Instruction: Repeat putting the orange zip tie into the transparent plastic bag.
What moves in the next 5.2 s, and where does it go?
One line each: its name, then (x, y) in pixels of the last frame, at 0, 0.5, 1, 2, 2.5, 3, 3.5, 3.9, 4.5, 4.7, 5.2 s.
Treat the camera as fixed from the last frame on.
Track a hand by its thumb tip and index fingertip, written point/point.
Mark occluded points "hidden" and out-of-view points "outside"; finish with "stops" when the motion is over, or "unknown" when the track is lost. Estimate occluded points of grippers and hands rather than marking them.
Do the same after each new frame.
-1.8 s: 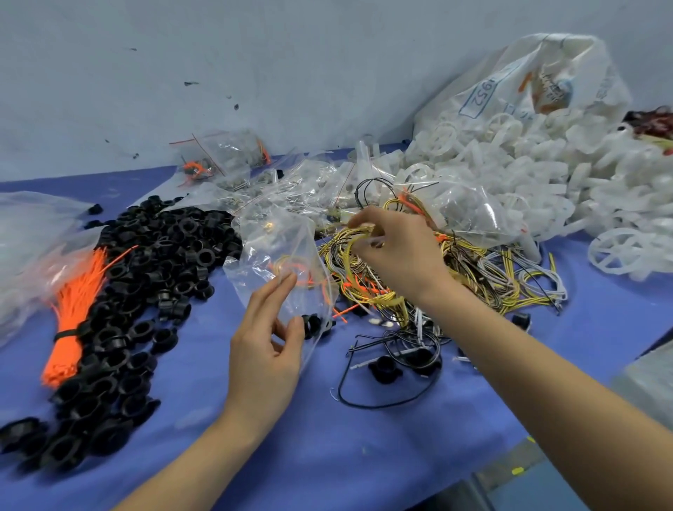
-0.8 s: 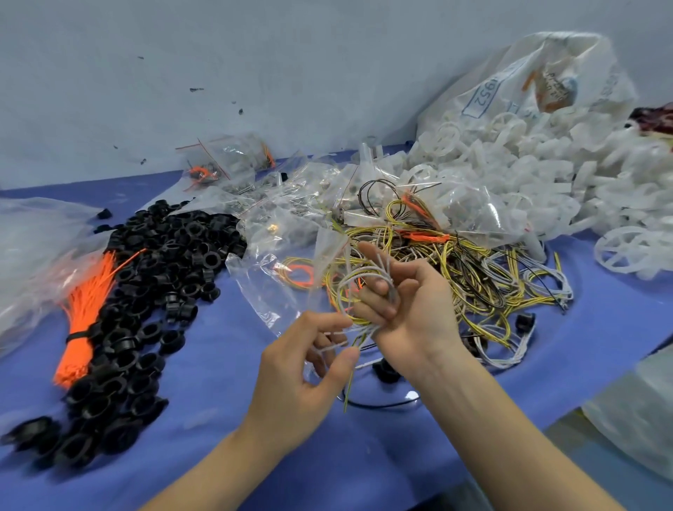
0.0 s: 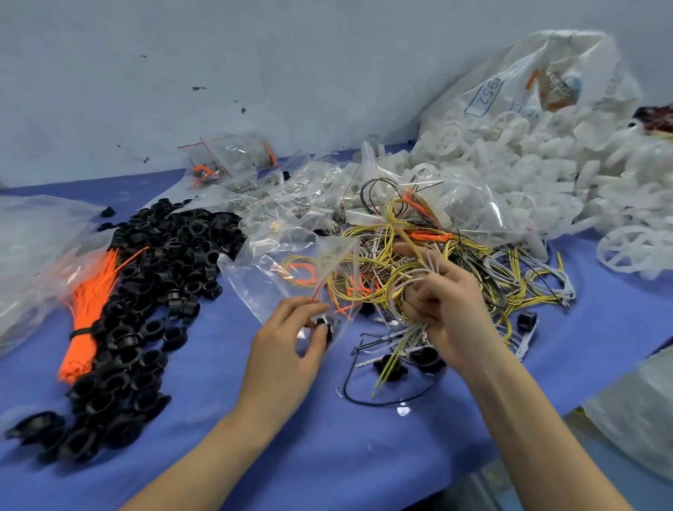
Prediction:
white and yellow wire bundle: (412, 295) (449, 295) (425, 315) (373, 338) (384, 358) (434, 328) (448, 284) (437, 304) stops
left hand: (323, 325)/(331, 308) (300, 320)/(314, 286) (335, 318)/(337, 285) (349, 336)/(356, 326) (352, 330)/(350, 327) (321, 348)/(328, 303) (281, 328)/(314, 287) (285, 330)/(319, 285) (291, 327)/(317, 276) (304, 322)/(322, 283) (304, 324)/(314, 309)
right hand: (416, 295)/(393, 252) (447, 265)/(437, 236) (434, 283)/(403, 248) (355, 320)/(338, 296) (349, 327)/(326, 298) (448, 268)/(412, 262) (404, 269)/(400, 207) (434, 274)/(398, 245) (417, 235)/(416, 218) (436, 221)/(435, 202) (407, 313)/(367, 270)

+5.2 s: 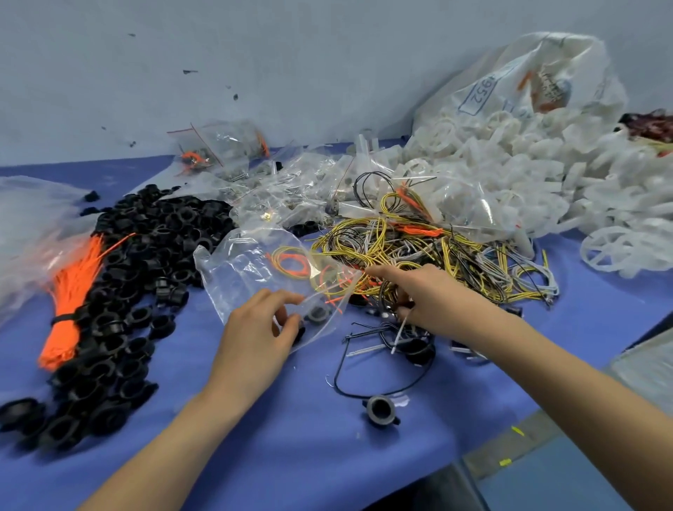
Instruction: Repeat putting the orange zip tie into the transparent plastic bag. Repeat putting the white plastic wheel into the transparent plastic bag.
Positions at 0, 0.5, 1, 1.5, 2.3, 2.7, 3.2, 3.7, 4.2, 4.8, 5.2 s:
transparent zip bag with red seal: (273, 282) (287, 280) (299, 270) (353, 272) (332, 305) (337, 313) (330, 311) (297, 303) (313, 297) (323, 300) (325, 299)
yellow and black wire bundle: (415, 295) (517, 224) (372, 310) (357, 308) (339, 306) (355, 314) (340, 311) (258, 308) (263, 296) (278, 289) (280, 288)
small clear packet of metal parts: hidden hidden hidden hidden (350, 186) (341, 191) (342, 168) (329, 301) (329, 312) (342, 324) (343, 324)
left hand: (295, 314)/(305, 300) (310, 288)/(326, 256) (373, 283)/(395, 216) (438, 312)/(503, 259) (294, 294)/(314, 292) (303, 300)/(318, 300) (297, 296)/(312, 293) (324, 295)/(331, 260) (309, 287)/(316, 252) (314, 301)/(320, 265) (316, 301)/(325, 265)
right hand: (397, 306)/(359, 262) (468, 188)/(422, 166) (335, 273)/(325, 273) unknown

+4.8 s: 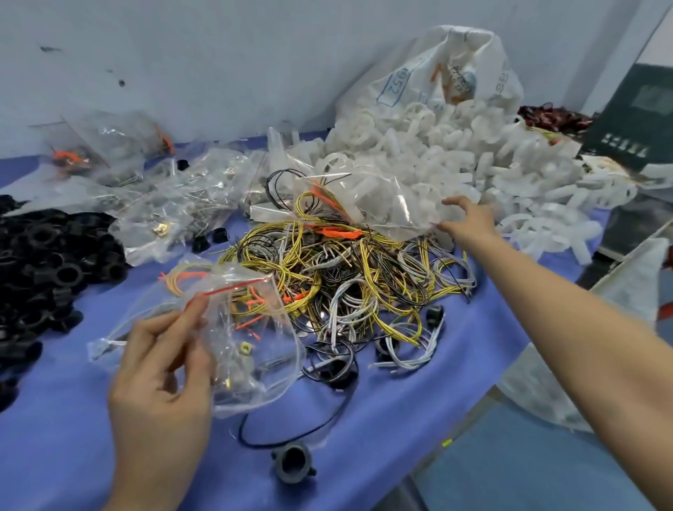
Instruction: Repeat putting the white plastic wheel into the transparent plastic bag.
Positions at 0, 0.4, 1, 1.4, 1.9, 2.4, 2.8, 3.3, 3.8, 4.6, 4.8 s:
transparent zip bag with red seal: (210, 337) (211, 336) (208, 338) (211, 338) (217, 334) (187, 357) (187, 357) (190, 354) (176, 358) (199, 363) (211, 342)
yellow and black wire bundle: (142, 335) (142, 333) (125, 351) (128, 349) (125, 351) (113, 366) (113, 372) (112, 368) (107, 379) (101, 393) (126, 359)
white plastic wheel: hidden hidden (465, 213) (451, 215) (522, 172) (290, 369) (277, 358) (257, 346) (222, 374) (261, 377) (251, 360)
left hand: (198, 340)/(202, 295) (201, 340)/(207, 295) (204, 339)/(210, 300) (212, 338)/(222, 297) (214, 335)/(224, 283) (210, 350)/(228, 293) (214, 355)/(235, 294) (218, 355)/(231, 298) (250, 366)/(241, 310) (229, 382)/(266, 339) (229, 438)/(216, 419)
right hand: (435, 224)/(443, 198) (439, 213)/(429, 202) (443, 215)/(445, 210) (440, 214)/(441, 215) (523, 179)/(519, 169) (309, 343)/(286, 336) (295, 326)/(277, 319) (267, 311)/(265, 312) (237, 325)/(253, 327) (290, 296)/(279, 273) (310, 278)/(282, 269)

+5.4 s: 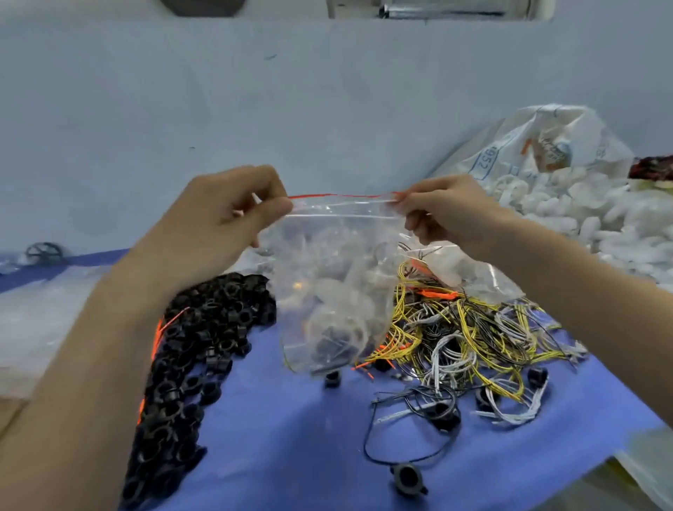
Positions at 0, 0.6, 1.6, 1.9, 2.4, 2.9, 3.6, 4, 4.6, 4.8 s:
transparent zip bag with red seal: (334, 282) (359, 313) (365, 323) (365, 321) (367, 325) (368, 328) (371, 327) (369, 327) (363, 314) (360, 313)
yellow and black wire bundle: (336, 332) (355, 346) (359, 355) (359, 355) (361, 359) (362, 361) (361, 363) (360, 362) (354, 362) (347, 361)
small clear packet of metal parts: (331, 327) hidden (365, 357) (363, 359) (366, 359) hidden hidden hidden (351, 364) (346, 361)
white plastic wheel: (339, 306) (366, 323) (372, 337) (372, 337) (374, 337) stops
left hand: (288, 201)/(281, 219) (304, 252)/(299, 262) (317, 260)/(308, 274) (312, 258)/(305, 271) (326, 263)/(319, 278) (338, 265)/(323, 281) (335, 267)/(312, 283) (331, 266)/(305, 283) (353, 290)/(374, 292) (334, 268)/(365, 273)
right hand: (394, 208)/(390, 208) (298, 268)/(297, 255) (316, 266)/(312, 262) (329, 256)/(331, 257) (330, 259)/(332, 261) (343, 264)/(345, 267) (360, 267)/(373, 270) (367, 268)/(398, 270) (401, 243)/(410, 258) (419, 248)/(416, 261)

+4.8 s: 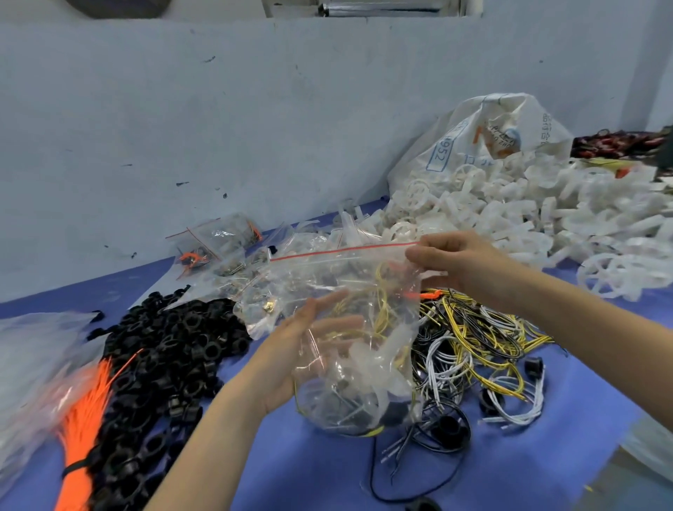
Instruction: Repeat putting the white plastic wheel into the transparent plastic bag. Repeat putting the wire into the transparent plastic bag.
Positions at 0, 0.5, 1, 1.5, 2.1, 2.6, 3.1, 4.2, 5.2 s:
transparent zip bag with red seal: (352, 339) (354, 358) (357, 375) (356, 373) (350, 366) (340, 349) (358, 367) (322, 336) (258, 229)
yellow and black wire bundle: (347, 398) (350, 428) (348, 450) (352, 439) (349, 431) (340, 418) (354, 420) (335, 370) hidden
small clear packet of metal parts: (345, 398) (343, 423) (342, 445) (341, 444) (338, 436) (331, 425) hidden (332, 356) hidden
white plastic wheel: (376, 369) (379, 394) (374, 412) (373, 403) (366, 397) (359, 385) (376, 397) (332, 330) hidden
left hand: (315, 292)/(350, 292) (313, 290)/(344, 280) (335, 289)/(352, 285) (344, 294)/(352, 296) (330, 279)/(337, 284) (296, 273)/(306, 276) (357, 301)/(363, 295) (309, 291)/(326, 305) (60, 376)/(51, 382)
right hand: (408, 257)/(405, 271) (395, 265)/(396, 269) (369, 282)/(360, 283) (353, 289)/(352, 289) (343, 280)/(340, 279) (405, 266)/(391, 271) (385, 321)/(365, 304) (422, 319)/(407, 319) (389, 391)/(382, 374)

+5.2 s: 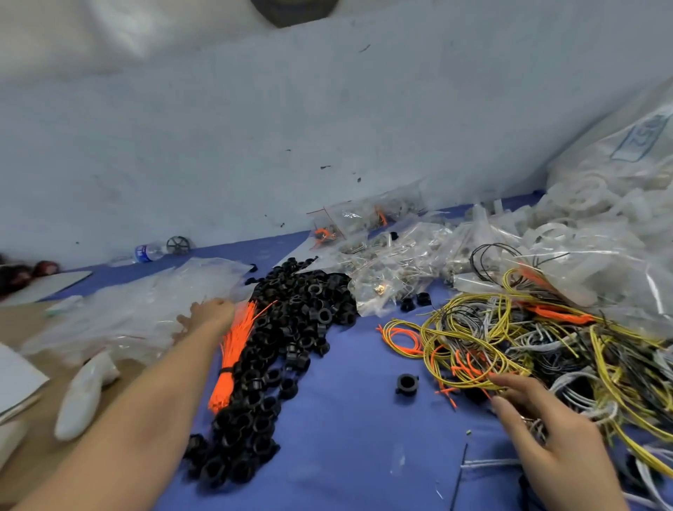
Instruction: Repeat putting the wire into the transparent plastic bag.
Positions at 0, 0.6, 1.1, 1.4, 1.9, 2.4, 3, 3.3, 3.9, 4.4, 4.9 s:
transparent zip bag with red seal: (195, 311) (218, 303) (416, 434) (426, 447) (422, 444) (405, 422) (419, 428) (426, 445) (418, 428) (401, 404) (387, 407)
black plastic cap: hidden hidden hidden hidden (302, 345) (568, 440) (585, 455) (548, 456) (520, 465) (438, 437) hidden
left hand: (225, 304)/(220, 307) (233, 239)/(246, 235) (471, 408)/(480, 405) (419, 387)/(440, 383) (294, 347)/(316, 337) (546, 442)/(546, 404) (463, 435)/(452, 463) (523, 460)/(486, 473) (508, 435)/(490, 453) (435, 386)/(422, 406) (428, 388)/(418, 408)
right hand: (487, 408)/(480, 387) (487, 406)/(479, 391) (453, 438)/(482, 403) (487, 441)/(507, 383) (493, 436)/(526, 378) (523, 424)/(538, 405) (546, 430)/(546, 416) (516, 448)/(512, 423) (479, 445)/(484, 416) (460, 421)/(464, 376) (552, 364)/(543, 353)

